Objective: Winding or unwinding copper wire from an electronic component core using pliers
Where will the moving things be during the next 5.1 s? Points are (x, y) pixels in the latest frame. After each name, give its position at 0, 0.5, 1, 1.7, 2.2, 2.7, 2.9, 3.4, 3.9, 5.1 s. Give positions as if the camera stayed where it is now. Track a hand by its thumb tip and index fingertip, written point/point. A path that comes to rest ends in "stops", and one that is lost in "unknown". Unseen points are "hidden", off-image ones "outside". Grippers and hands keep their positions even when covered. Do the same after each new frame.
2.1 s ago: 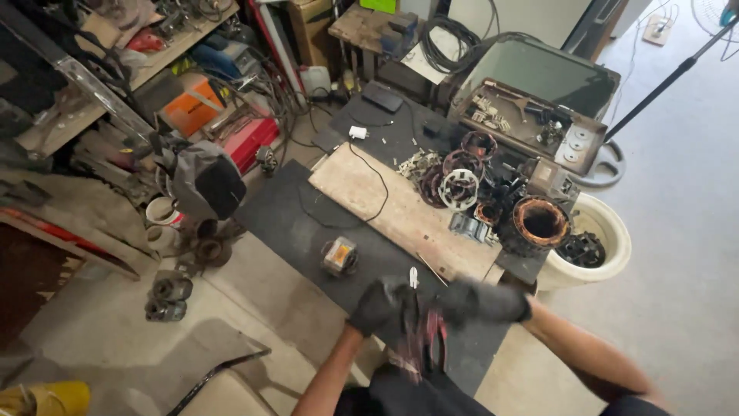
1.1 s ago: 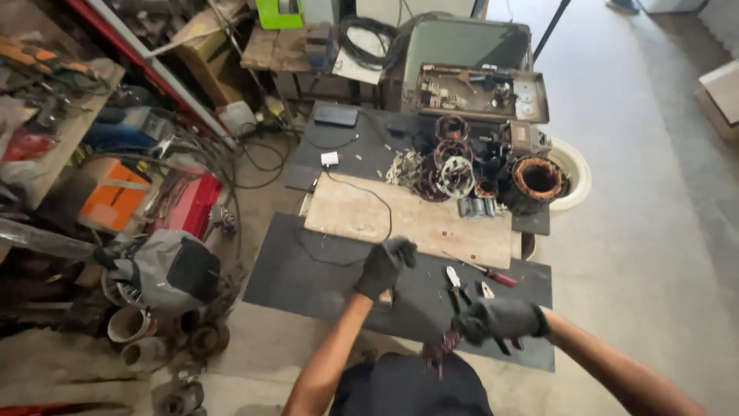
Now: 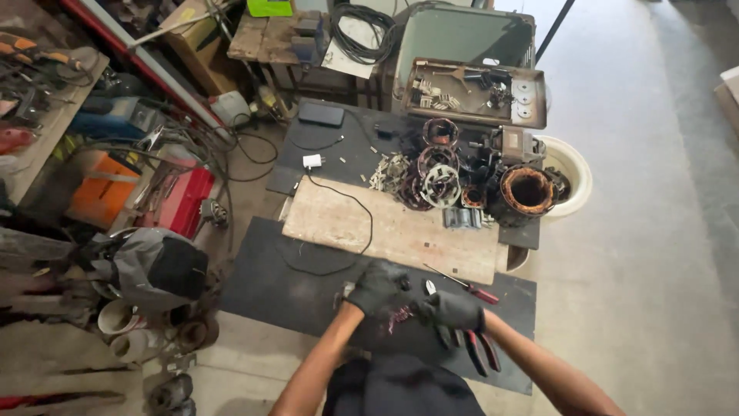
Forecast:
copper wire bundle: (400, 315) (396, 283) (404, 267) (354, 259) (359, 268) (377, 275) (381, 274) (359, 267) (361, 266) (399, 257)
left hand: (401, 280)/(408, 275) (402, 290)/(406, 280) (391, 284)/(393, 281) (385, 287)/(395, 281) (392, 290)/(395, 284) (396, 297)/(395, 294) (362, 273)/(360, 268) (329, 289)/(329, 293) (328, 305)/(327, 301) (333, 295)/(330, 296)
right hand: (436, 275)/(432, 282) (408, 281)/(408, 277) (416, 287)/(422, 291) (383, 291)/(379, 301) (388, 287)/(386, 300) (391, 285)/(396, 288) (387, 284)/(395, 284) (360, 286)/(373, 283) (359, 291)/(370, 285) (400, 280)/(424, 266)

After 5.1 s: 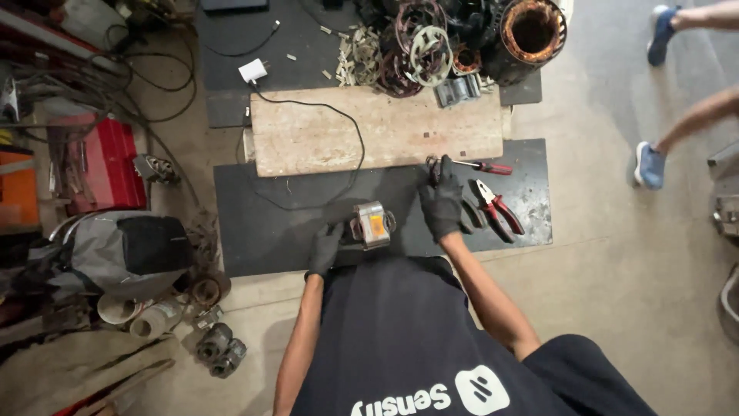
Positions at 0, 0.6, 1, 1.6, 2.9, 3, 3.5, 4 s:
copper wire bundle: (434, 170) (416, 169) stops
left hand: (349, 221)/(345, 221) (346, 215)/(339, 219) (344, 218)/(342, 221) (356, 219)/(349, 228) (361, 217)/(354, 217) (358, 218)/(352, 217) (361, 235)/(361, 226) (362, 225)/(362, 215)
right hand: (418, 184)/(440, 160) (397, 221)/(391, 200) (400, 214)/(401, 208) (388, 211)/(388, 209) (373, 211)/(371, 210) (373, 214)/(371, 211) (404, 210)/(404, 205) (381, 215)/(382, 206)

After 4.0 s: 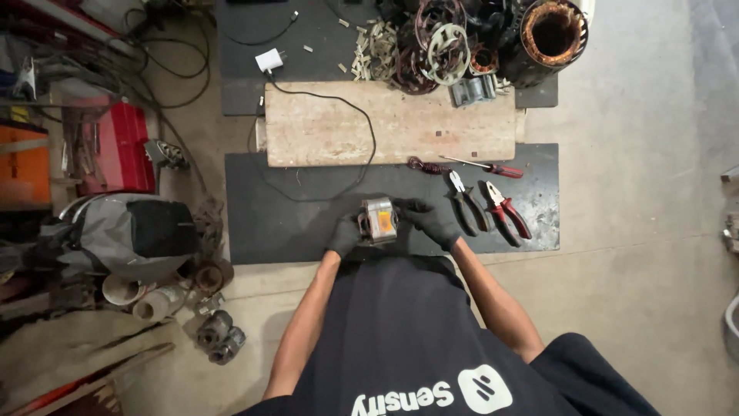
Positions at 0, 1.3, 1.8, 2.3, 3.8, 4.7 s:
left hand: (370, 223)/(370, 212) (362, 222)/(362, 228) (368, 228)/(370, 225) (369, 226)/(362, 227) (368, 227)/(365, 225) (359, 220)/(357, 222)
right hand: (391, 213)/(392, 204) (392, 214)/(390, 203) (414, 209)/(412, 202) (414, 215)/(407, 202) (389, 205)/(387, 203) (404, 208)/(405, 202)

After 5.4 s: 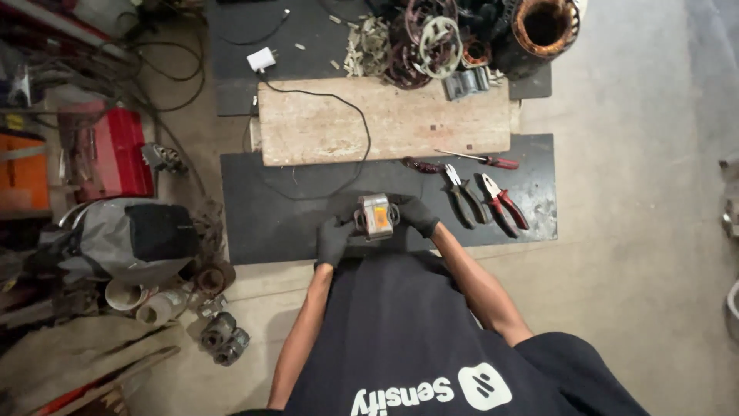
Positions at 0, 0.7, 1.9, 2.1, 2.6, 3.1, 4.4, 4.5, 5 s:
left hand: (365, 217)/(362, 218) (357, 218)/(353, 214) (361, 212)/(360, 210) (361, 209)/(359, 209) (357, 211)/(355, 211) (360, 215)/(353, 217) (364, 224)/(364, 221) (364, 224)/(363, 221) (349, 216)/(344, 215)
right hand: (381, 206)/(382, 202) (395, 214)/(397, 204) (399, 224)/(401, 211) (392, 225)/(398, 206) (398, 210)/(403, 196) (379, 210)/(380, 200) (395, 220)/(394, 203) (400, 217)/(399, 202) (396, 207)/(401, 205)

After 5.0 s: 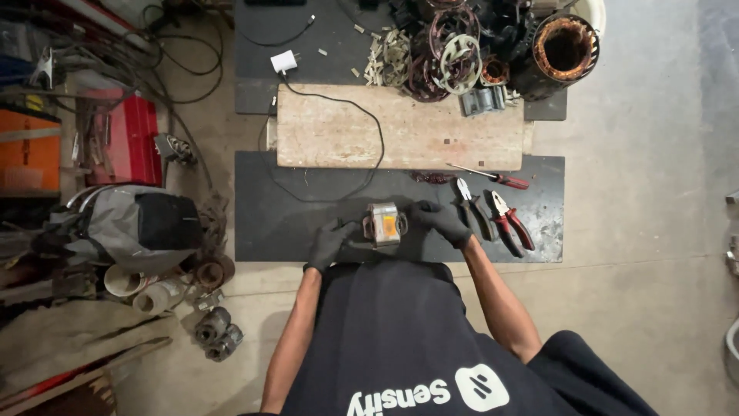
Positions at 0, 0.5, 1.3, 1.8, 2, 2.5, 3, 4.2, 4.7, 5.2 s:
copper wire bundle: (433, 178) (433, 178) (433, 178) (433, 178) (433, 178) (433, 178) (433, 178) outside outside outside
left hand: (356, 219)/(351, 217) (364, 216)/(359, 217) (368, 230)/(368, 227) (373, 229)/(372, 227) (375, 224)/(374, 226) (374, 232)/(372, 218) (368, 221)/(367, 218) (437, 230)/(428, 187) (447, 231)/(459, 215) (521, 311)/(556, 312)
right hand: (405, 213)/(410, 211) (394, 208)/(397, 203) (397, 209)/(397, 204) (402, 225)/(408, 217) (396, 227)/(399, 218) (395, 225)/(401, 218) (406, 203)/(408, 195) outside unknown

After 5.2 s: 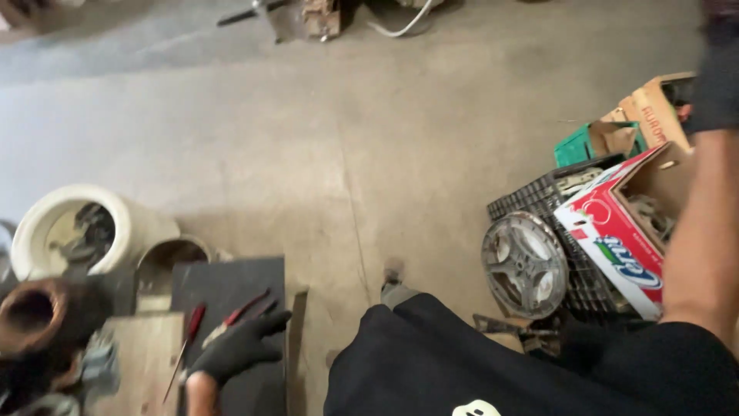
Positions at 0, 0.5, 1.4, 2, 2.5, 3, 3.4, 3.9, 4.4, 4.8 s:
copper wire bundle: (356, 82) (483, 23) outside outside outside outside outside (393, 29) (356, 81) (311, 95)
left hand: (281, 360)/(290, 310) (475, 104)/(446, 70) (411, 12)/(408, 25) outside outside (394, 5)/(401, 20) (386, 31)/(388, 35) (402, 60)/(411, 69) (386, 64)/(405, 80) (350, 119)/(358, 123)
right hand: (662, 29)/(682, 36) (496, 58)/(497, 55) (433, 21)/(424, 31) outside outside outside (390, 1)/(391, 8) (368, 52)/(364, 56) (337, 96)/(330, 94) (297, 114)/(291, 120)

